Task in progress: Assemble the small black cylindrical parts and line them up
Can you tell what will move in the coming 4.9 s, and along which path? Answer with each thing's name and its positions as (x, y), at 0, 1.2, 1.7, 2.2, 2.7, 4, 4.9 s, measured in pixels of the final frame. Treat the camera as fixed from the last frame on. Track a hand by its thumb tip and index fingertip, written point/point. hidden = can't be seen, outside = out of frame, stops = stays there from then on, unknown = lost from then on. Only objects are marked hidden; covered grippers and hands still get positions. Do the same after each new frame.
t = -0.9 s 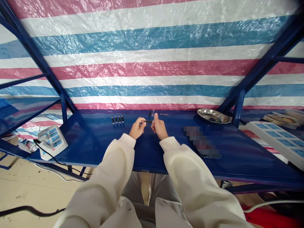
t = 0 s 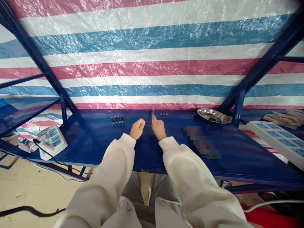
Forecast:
small black cylindrical part: (148, 123) (148, 123) (146, 123) (143, 120) (141, 122) (151, 116) (150, 116)
left hand: (145, 121)/(144, 127) (145, 122)/(144, 126) (143, 120)/(142, 126) (139, 118)/(139, 124) (134, 115)/(135, 120) (140, 123)/(142, 122) (143, 124)/(145, 124)
right hand: (153, 115)/(154, 127) (151, 116)/(152, 127) (151, 117)/(152, 127) (149, 117)/(152, 124) (144, 124)/(143, 124) (150, 118)/(151, 119) (153, 118)/(153, 118)

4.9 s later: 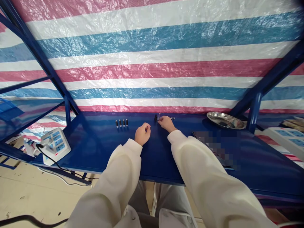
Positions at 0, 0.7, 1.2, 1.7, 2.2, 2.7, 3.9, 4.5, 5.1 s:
small black cylindrical part: (127, 122) (127, 122) (128, 122) (143, 122) (152, 125) (155, 127) (150, 126) stops
left hand: (149, 128)/(151, 128) (139, 124)/(132, 115) (135, 123)/(126, 117) (143, 120)/(142, 124) (151, 125)/(152, 124) (154, 127)/(152, 130) (146, 121)/(146, 128) (146, 120)/(145, 123) (152, 124)/(148, 125)
right hand: (159, 121)/(159, 121) (159, 123)/(161, 122) (151, 128)/(153, 131) (153, 125)/(154, 128) (155, 122)/(156, 131) (159, 121)/(159, 132) (155, 123)/(156, 128) (151, 130)/(150, 129) (151, 128)/(150, 128)

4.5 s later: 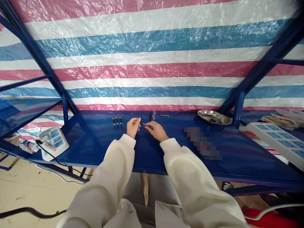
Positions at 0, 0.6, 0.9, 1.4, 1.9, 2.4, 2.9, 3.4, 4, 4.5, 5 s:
small black cylindrical part: (144, 124) (145, 123) (144, 125) (151, 118) (151, 119) (151, 119) hidden hidden hidden hidden hidden
small black cylindrical part: (120, 120) (120, 120) (120, 120) (120, 120) (120, 120) (120, 120) (120, 120) (120, 120) (142, 121) stops
left hand: (141, 118)/(140, 121) (146, 121)/(143, 122) (144, 121)/(144, 124) (142, 122)/(142, 124) stops
right hand: (146, 127)/(145, 126) (146, 125)/(145, 125) (145, 128)/(143, 128) (152, 121)/(152, 121) (151, 122)/(151, 123) (154, 121)/(154, 122) (155, 121)/(157, 119) (150, 123)/(151, 124) (146, 121)/(147, 124) (148, 119)/(150, 126) (148, 118)/(150, 126)

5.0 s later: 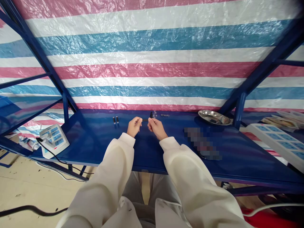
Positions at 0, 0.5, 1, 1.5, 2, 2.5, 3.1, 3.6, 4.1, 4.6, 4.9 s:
small black cylindrical part: (145, 120) (147, 121) (146, 121) (144, 121) (141, 123) (144, 124) (153, 122) (151, 121) (151, 121) hidden hidden
left hand: (143, 118)/(142, 122) (145, 120)/(143, 123) (143, 119)/(142, 125) (140, 117)/(141, 126) (138, 116)/(138, 126) (144, 120)/(140, 129) (143, 120)/(141, 130) (143, 121)/(141, 130) (144, 121)/(141, 130) (135, 118)/(133, 115) (125, 117)/(115, 112)
right hand: (149, 118)/(150, 126) (150, 117)/(151, 124) (149, 117)/(150, 125) (147, 119)/(148, 124) (145, 126)/(145, 126) (143, 127)/(145, 128) (154, 124)/(154, 126) (151, 123)/(152, 124) (154, 125)/(154, 124) (155, 124)/(156, 124) (155, 125)/(157, 125)

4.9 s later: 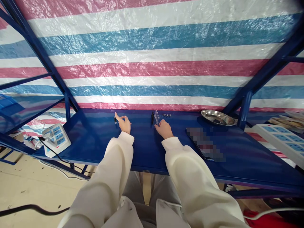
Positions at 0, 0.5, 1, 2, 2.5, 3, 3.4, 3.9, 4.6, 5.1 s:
small black cylindrical part: (118, 119) (118, 119) (136, 120) (146, 121) (144, 122) (144, 125) (146, 124) (152, 123) stops
left hand: (126, 117)/(116, 111) (125, 116)/(115, 113) (129, 111)/(133, 118) (145, 118)/(143, 121) (142, 116)/(140, 121) (140, 115)/(138, 120) (147, 120)/(144, 122) (142, 117)/(140, 121) (142, 119)/(141, 123) (127, 115)/(114, 111)
right hand: (156, 125)/(159, 124) (155, 124)/(156, 129) (150, 121)/(153, 128) (149, 119)/(151, 127) (146, 123)/(146, 123) (146, 128)/(147, 129) (146, 124)/(147, 124) (151, 125)/(152, 127) (152, 125)/(153, 126) (157, 124)/(158, 126)

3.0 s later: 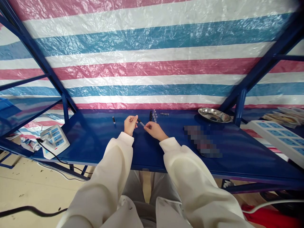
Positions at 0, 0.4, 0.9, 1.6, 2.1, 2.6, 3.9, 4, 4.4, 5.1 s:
small black cylindrical part: (142, 124) (144, 123) (150, 122) (150, 123) (150, 123) hidden hidden hidden hidden hidden
small black cylindrical part: (114, 120) (114, 120) (114, 120) (114, 120) (114, 120) (114, 119) (149, 116) (151, 115) (150, 107) (151, 103)
left hand: (138, 115)/(136, 119) (145, 119)/(142, 122) (140, 117)/(139, 121) (140, 119)/(139, 122) (126, 115)/(113, 111) (120, 117)/(109, 117) (149, 115)/(145, 113) (149, 114)/(146, 113) (148, 106)/(144, 112) (147, 99)/(147, 108)
right hand: (145, 128)/(146, 129) (145, 124)/(146, 124) (149, 124)/(151, 126) (150, 124)/(151, 125) (155, 123)/(156, 125) (155, 126)/(158, 123) (154, 112)/(153, 120) (156, 112)/(155, 119) (157, 104)/(159, 110) (158, 107)/(156, 104)

